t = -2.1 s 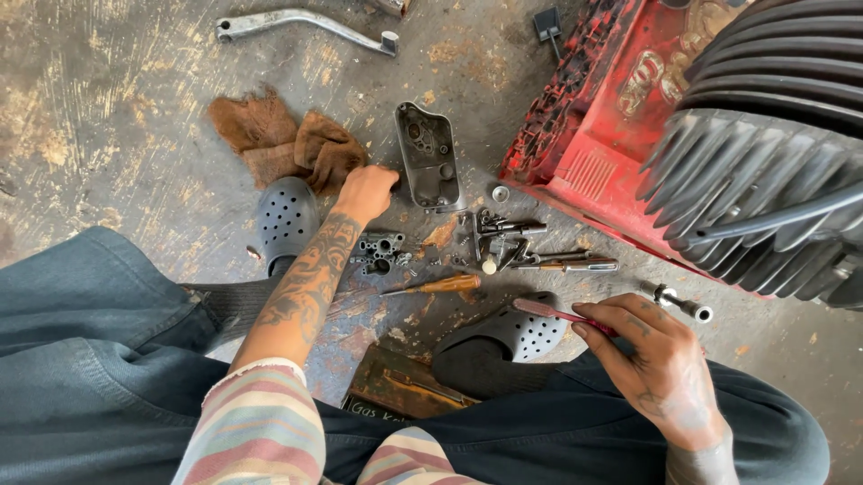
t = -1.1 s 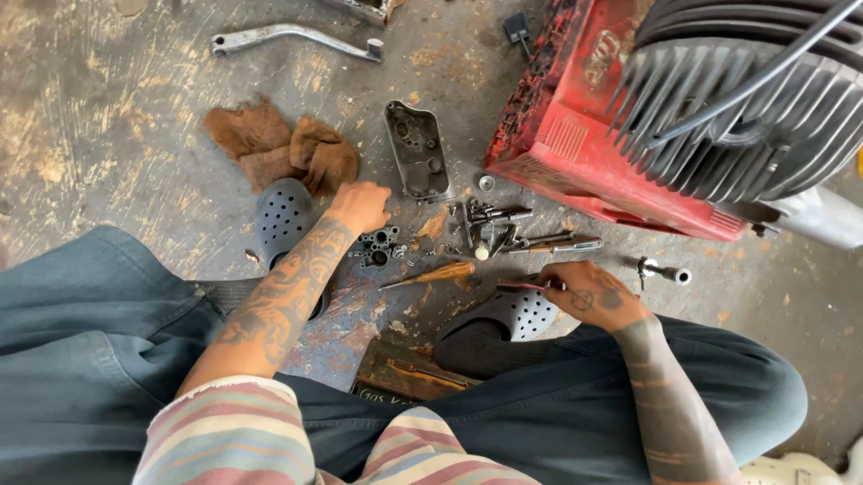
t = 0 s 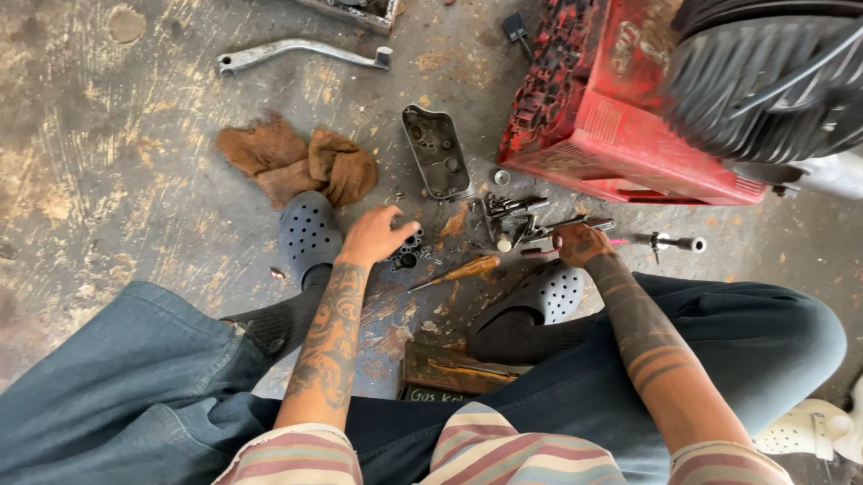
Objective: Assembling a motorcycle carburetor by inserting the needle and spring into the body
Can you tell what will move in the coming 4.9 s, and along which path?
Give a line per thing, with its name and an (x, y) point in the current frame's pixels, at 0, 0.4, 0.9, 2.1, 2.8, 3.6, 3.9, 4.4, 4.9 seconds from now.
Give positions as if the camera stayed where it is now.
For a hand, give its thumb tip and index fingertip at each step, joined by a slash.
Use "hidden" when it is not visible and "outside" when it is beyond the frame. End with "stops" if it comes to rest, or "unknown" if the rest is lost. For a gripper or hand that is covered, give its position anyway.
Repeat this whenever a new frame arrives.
gray carburetor throttle slide: hidden hidden hidden hidden (468, 217) (371, 216) (365, 221) (366, 226) (341, 194)
left hand: (413, 226)/(399, 221) (418, 263)/(405, 228) (406, 253)/(390, 223) (425, 244)/(415, 221) (457, 222)/(463, 220) (384, 215)/(377, 211) (370, 221)/(365, 207) (365, 213)/(382, 213) (335, 178)/(363, 173)
right hand: (555, 247)/(561, 228) (554, 245)/(551, 226) (498, 240)/(497, 234) (470, 241)/(471, 236) (479, 238)/(479, 228) (447, 252)/(447, 242) (442, 266)/(457, 255) (437, 246)/(442, 233) (444, 244)/(446, 235)

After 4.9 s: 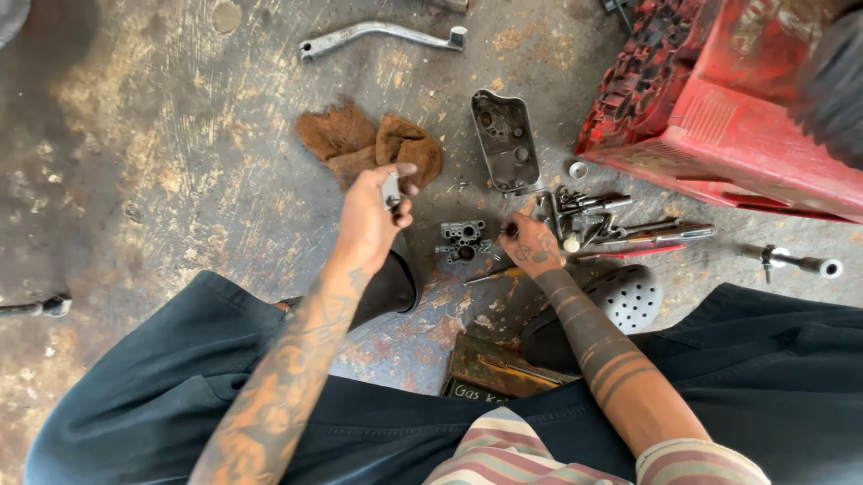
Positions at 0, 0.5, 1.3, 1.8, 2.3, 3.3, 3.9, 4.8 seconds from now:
gray carburetor throttle slide: (391, 190) (350, 134) outside hidden hidden hidden hidden hidden
wire coil spring: (508, 230) (513, 217) outside hidden hidden hidden hidden outside
left hand: (386, 174)/(415, 169) (349, 120)/(407, 104) outside unknown
right hand: (504, 238)/(507, 228) (513, 220)/(517, 210) outside unknown

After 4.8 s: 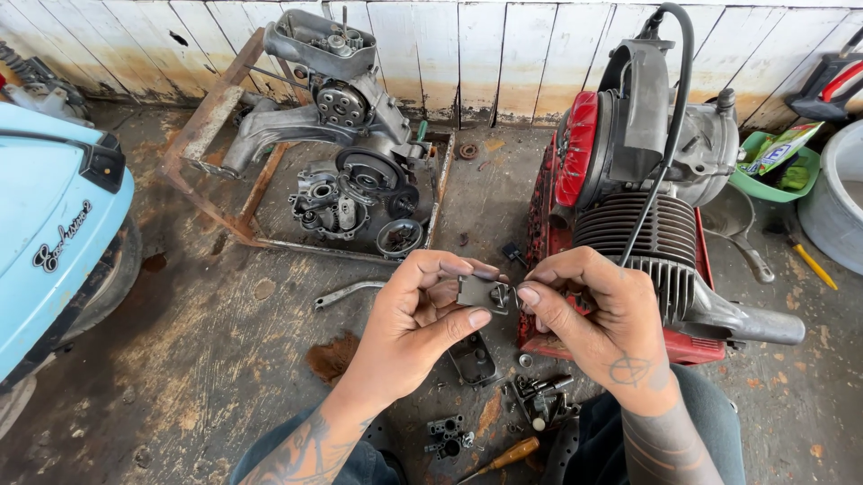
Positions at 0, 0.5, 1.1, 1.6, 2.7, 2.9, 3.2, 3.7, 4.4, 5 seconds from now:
gray carburetor throttle slide: (483, 292) (486, 292) (486, 301) (496, 311) (492, 303) (494, 312) (499, 312) (487, 297) (492, 310) (496, 315)
left hand: (480, 321)/(467, 276) (491, 324)/(470, 276) (488, 327)/(494, 282) (496, 330)/(507, 299) (498, 331)/(492, 314) (500, 333)/(512, 297) (507, 339)/(517, 295) (492, 323)/(495, 277) (497, 333)/(505, 290) (500, 337)/(511, 296)
right hand: (528, 297)/(536, 289) (535, 285)/(541, 277) (531, 290)/(535, 284) (531, 290)/(536, 289) (534, 297)/(545, 290) (530, 298)/(538, 295) (541, 298)/(550, 291) (544, 307)/(565, 291) (535, 329)/(559, 309) (532, 328)/(558, 311)

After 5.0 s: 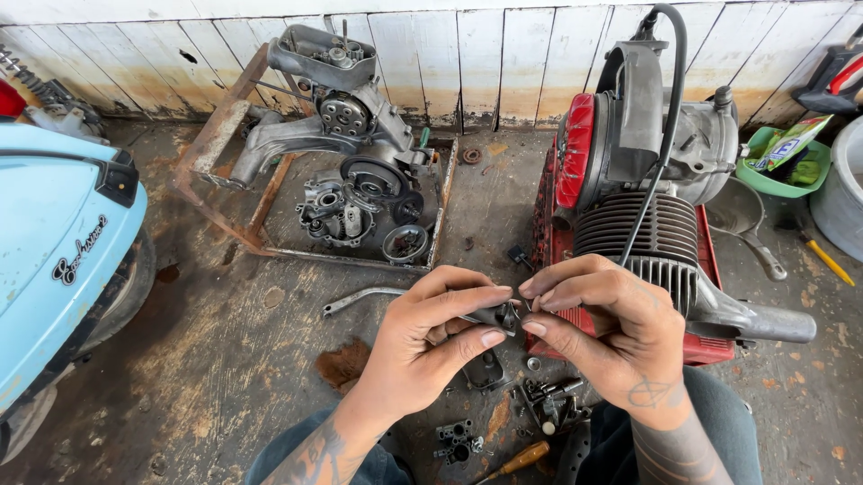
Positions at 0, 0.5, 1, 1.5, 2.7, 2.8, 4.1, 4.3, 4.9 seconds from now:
gray carburetor throttle slide: (492, 317) (488, 323) (486, 329) (488, 329) (490, 332) (490, 333) (482, 318) (486, 316) (463, 299)
wire coil spring: (526, 307) (523, 311) (522, 314) (523, 314) (529, 314) (529, 314) (526, 309) (523, 309) (560, 280)
left hand: (497, 339)/(506, 297) (503, 354)/(503, 303) (506, 356)/(503, 309) (505, 353)/(505, 306) (512, 353)/(506, 312) (514, 353)/(504, 314) (505, 334)/(500, 302) (503, 334)/(500, 306) (486, 317)/(480, 284)
right hand: (528, 329)/(552, 310) (528, 333)/(551, 310) (528, 334)/(551, 314) (524, 332)/(549, 314) (531, 329)/(552, 313) (531, 330)/(553, 315) (524, 331)/(515, 295) (526, 326)/(515, 301) (557, 288)/(573, 252)

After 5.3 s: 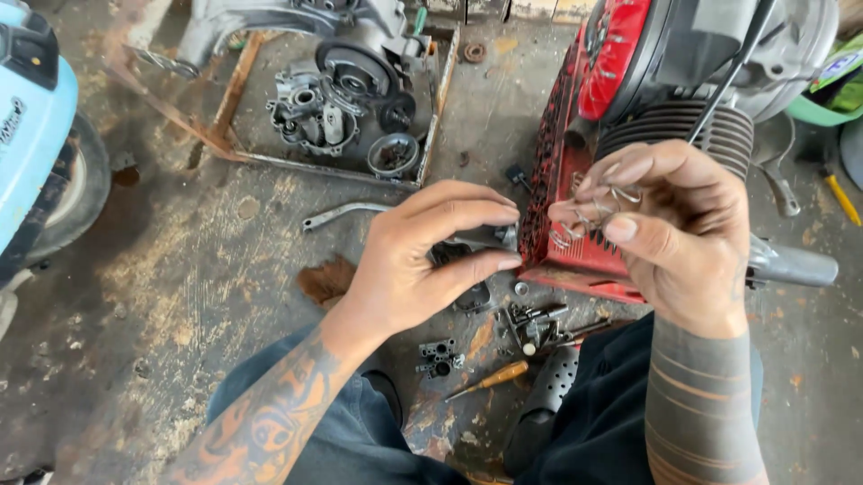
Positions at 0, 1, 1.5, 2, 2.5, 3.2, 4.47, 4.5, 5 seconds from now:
gray carburetor throttle slide: (488, 237) (503, 254) (504, 245) (494, 241) (479, 227) (357, 230) (287, 241) (284, 240) (269, 224)
wire coil spring: (591, 216) (588, 223) (580, 226) (566, 225) (534, 209) (403, 212) (323, 222) (320, 219) (313, 200)
silver carburetor top cap with rod: (458, 360) (458, 360) (458, 360) (458, 360) (458, 360) (458, 360) (473, 361) (476, 362) (460, 299)
left hand: (511, 268)/(511, 217) (530, 287)/(529, 233) (533, 280)/(529, 225) (527, 273)/(529, 216) (511, 257)/(511, 201) (384, 245)/(378, 207) (315, 253)/(296, 222) (313, 251)/(292, 219) (300, 238)/(282, 198)
right hand: (610, 227)/(625, 180) (617, 245)/(634, 192) (600, 255)/(624, 206) (578, 256)/(607, 212) (592, 244)/(613, 187) (476, 325)/(479, 307) (482, 370)/(479, 352) (486, 368)/(481, 351) (469, 313)/(471, 292)

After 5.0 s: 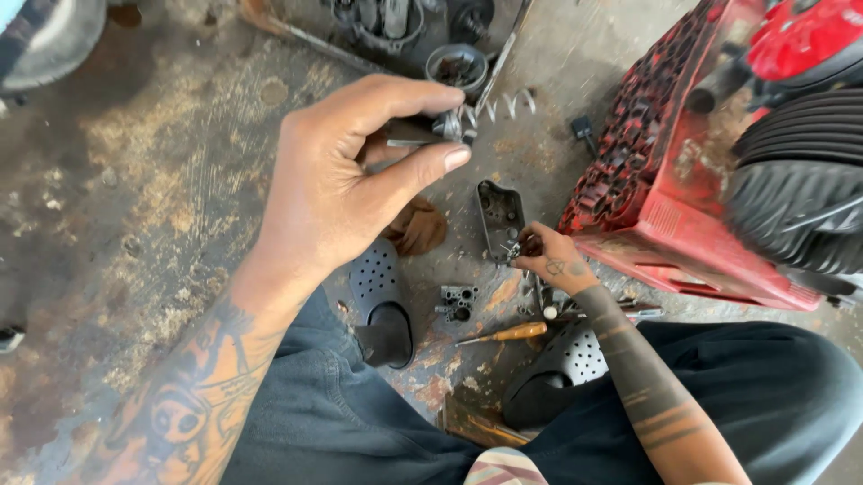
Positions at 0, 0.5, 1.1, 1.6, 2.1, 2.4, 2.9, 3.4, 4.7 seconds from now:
gray carburetor throttle slide: (425, 129) (483, 170) (582, 262) (602, 276) (617, 280) (629, 288) (643, 304) (645, 306) (652, 320)
wire coil spring: (496, 109) (561, 160) (650, 258) (675, 272) (689, 271) (704, 277) (724, 281) (725, 275) (715, 290)
silver carburetor top cap with rod: (514, 249) (621, 240) (666, 281) (690, 286) (703, 285) (721, 290) (733, 296) (727, 306) (722, 316)
left hand: (458, 157)/(458, 96) (506, 207)/(514, 146) (602, 304)/(633, 241) (614, 319)/(647, 259) (633, 324)/(663, 261) (643, 331)/(674, 269) (659, 345)/(686, 289) (669, 348)/(686, 291) (671, 356)/(691, 309)
right hand: (518, 265)/(522, 243) (599, 273)/(624, 223) (650, 306)/(690, 259) (660, 305)/(709, 261) (672, 306)/(717, 258) (681, 308)/(738, 262) (697, 318)/(751, 265) (708, 333)/(742, 280) (698, 336)/(728, 287)

